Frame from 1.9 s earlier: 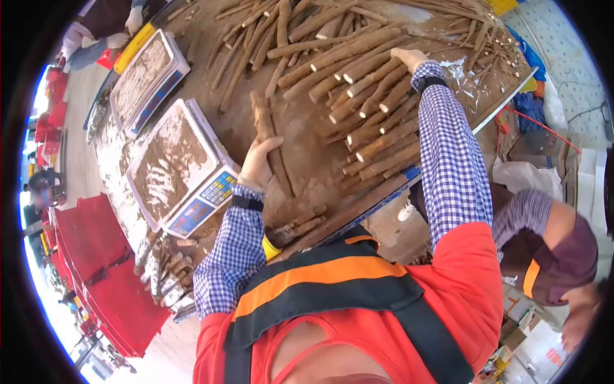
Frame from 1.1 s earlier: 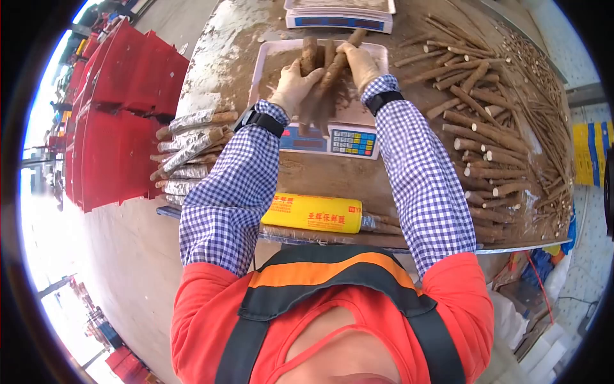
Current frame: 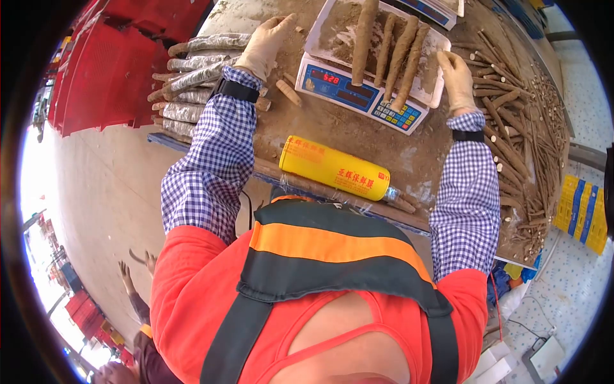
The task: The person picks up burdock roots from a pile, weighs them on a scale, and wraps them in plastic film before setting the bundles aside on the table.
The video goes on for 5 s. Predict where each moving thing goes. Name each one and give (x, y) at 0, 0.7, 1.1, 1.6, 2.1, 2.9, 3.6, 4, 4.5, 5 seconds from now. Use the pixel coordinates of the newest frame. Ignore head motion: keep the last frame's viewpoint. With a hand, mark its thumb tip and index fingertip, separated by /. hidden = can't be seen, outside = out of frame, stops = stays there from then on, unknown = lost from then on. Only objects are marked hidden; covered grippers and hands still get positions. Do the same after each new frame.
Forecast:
bundle of burdock roots: (389, 53) (390, 53) (397, 53) (390, 153) (420, 201) (322, 234) (343, 230) (321, 230) (317, 224) (326, 249)
left hand: (294, 17)/(294, 22) (383, 36)/(374, 26) (394, 34)/(399, 32) (333, 130)/(336, 112) (337, 183)/(328, 181) (312, 249)/(320, 226) (312, 247)/(317, 223) (310, 252)/(316, 228) (318, 226)/(332, 213) (329, 249)/(345, 227)
right hand: (436, 52)/(445, 54) (407, 54)/(414, 53) (408, 43)/(404, 42) (391, 152)/(379, 141) (404, 219)/(422, 192) (326, 250)/(336, 232) (325, 239)/(331, 223) (319, 235)/(329, 220) (328, 227)/(327, 218) (336, 265)/(339, 249)

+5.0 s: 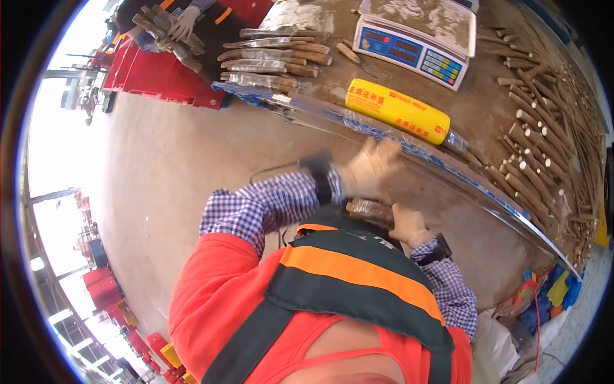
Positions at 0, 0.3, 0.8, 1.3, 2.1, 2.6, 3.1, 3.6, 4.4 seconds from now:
bundle of burdock roots: (376, 211) (355, 119) (281, 49) hidden hidden hidden hidden hidden hidden
bundle of burdock roots: hidden hidden hidden (553, 146) (474, 16) outside (406, 4) (406, 4) (410, 9)
single burdock root: hidden hidden hidden (559, 172) (538, 127) (485, 103) (466, 103) stops
left hand: (382, 194)/(400, 167) (328, 116)/(343, 90) (275, 76)/(286, 58) (545, 158)/(546, 135) (448, 38)/(447, 25) (399, 19)/outside (304, 28)/(302, 31) (347, 10)/(343, 11) (417, 5)/outside
right hand: (386, 227)/(391, 209) (390, 149)/(405, 116) (506, 198)/(502, 193) (554, 165)/(556, 183) (525, 147)/(532, 139) (475, 120)/(484, 117) (530, 96)/(531, 92) (441, 10)/(445, 17) (430, 27)/(448, 31)

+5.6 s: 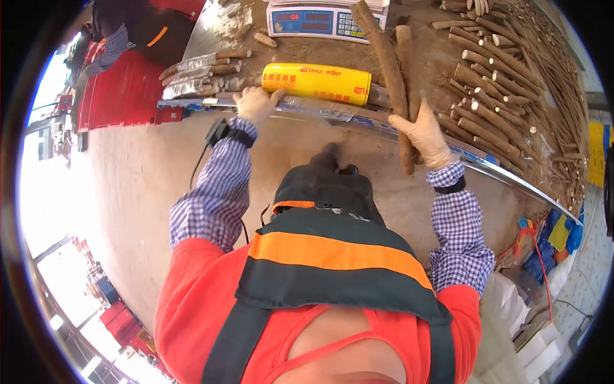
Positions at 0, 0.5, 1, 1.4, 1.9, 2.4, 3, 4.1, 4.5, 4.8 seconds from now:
bundle of burdock roots: (398, 91) (301, 105) (300, 141) (306, 147) (312, 147) (311, 143) (325, 196) (221, 65) hidden hidden
single burdock root: (394, 55) (394, 55) (394, 55) (394, 55) (394, 55) (394, 55) (394, 55) (413, 46) (525, 153) (532, 165)
left hand: (282, 87)/(261, 83) (274, 131)/(291, 131) (290, 155)/(294, 136) (294, 170)/(301, 145) (299, 157)/(306, 136) (283, 164)/(300, 142) (309, 149)/(320, 121) (269, 45)/(280, 39) (506, 129)/(508, 110) (498, 135)/(497, 108)
right hand: (390, 117)/(400, 88) (331, 116)/(318, 80) (310, 154)/(301, 117) (309, 161)/(315, 143) (305, 158)/(315, 139) (302, 141)/(304, 133) (332, 197)/(334, 189) (405, 54)/(413, 62) (506, 147)/(507, 149) (521, 160)/(517, 159)

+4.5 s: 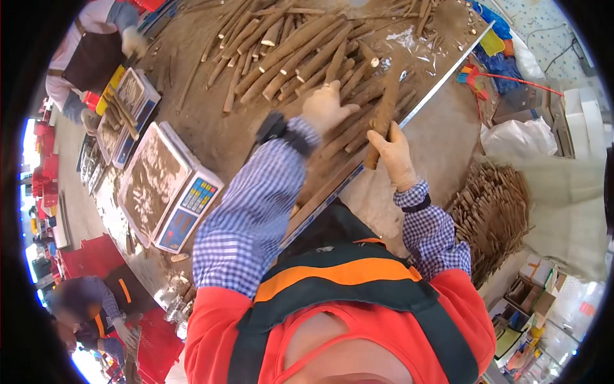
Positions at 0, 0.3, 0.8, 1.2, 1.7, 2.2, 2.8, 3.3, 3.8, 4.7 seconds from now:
single burdock root: (384, 113) (400, 104) hidden hidden hidden hidden hidden hidden hidden hidden
bundle of burdock roots: hidden hidden (324, 92) (227, 124) (151, 182) (149, 189) stops
single burdock root: hidden hidden hidden hidden hidden hidden hidden (229, 76) (186, 86) (186, 86)
left hand: (351, 111)/(334, 92) (356, 114)/(330, 94) (336, 108)/(328, 102) (232, 133)/(237, 131) (144, 198)/(140, 198) (115, 225)/(113, 222) (148, 208)/(144, 206) (142, 211)/(140, 209) (141, 214)/(142, 213) (142, 219)/(143, 216)
right hand: (366, 135)/(371, 126) (391, 115)/(388, 113) (357, 60)/(358, 59) (323, 82)/(318, 82) (160, 211)/(165, 191) (171, 193)/(180, 169) (259, 130)/(265, 122) (272, 77)/(275, 71) (298, 61)/(311, 41) (318, 50)/(329, 56)

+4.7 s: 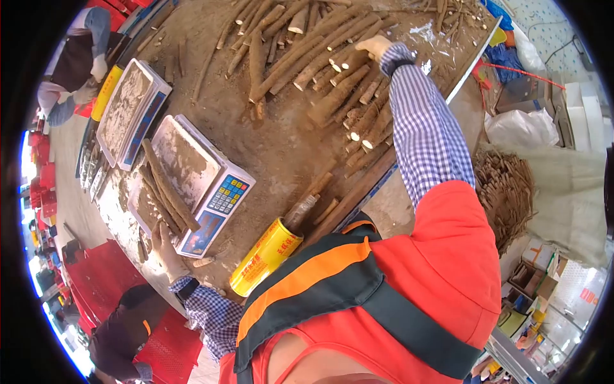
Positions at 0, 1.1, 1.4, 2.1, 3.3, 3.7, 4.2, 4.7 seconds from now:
bundle of burdock roots: (166, 190) (172, 182) (171, 193) (248, 228) (269, 296) (309, 285) (312, 295) (316, 285)
left hand: (161, 226)/(161, 222) (151, 183)/(149, 185) (146, 193)/(159, 178) (262, 241)/(219, 236) (299, 334)/(298, 323) (312, 301)/(298, 293) (324, 313)/(317, 298) (318, 301)/(307, 292)
right hand: (355, 41)/(363, 47) (159, 186)/(171, 164) (156, 210)/(160, 189) (250, 245)/(242, 242) (288, 292)/(262, 288) (321, 305)/(302, 299) (321, 296)/(304, 294) (325, 292)/(315, 283)

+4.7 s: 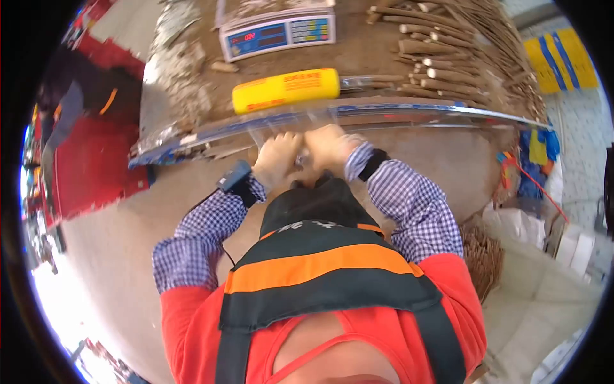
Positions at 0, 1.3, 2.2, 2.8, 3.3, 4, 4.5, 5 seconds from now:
bundle of burdock roots: hidden hidden hidden (457, 54) outside outside (247, 3) outside
left hand: (298, 164)/(300, 141) (306, 160)/(313, 118) (347, 51)/(355, 35) (422, 55)/(424, 42) (243, 14)/outside outside (246, 3)/(241, 0) outside
right hand: (310, 163)/(308, 148) (313, 158)/(312, 147) (462, 93)/(464, 93) (483, 71)/(484, 77) (492, 27)/(494, 28) outside outside outside

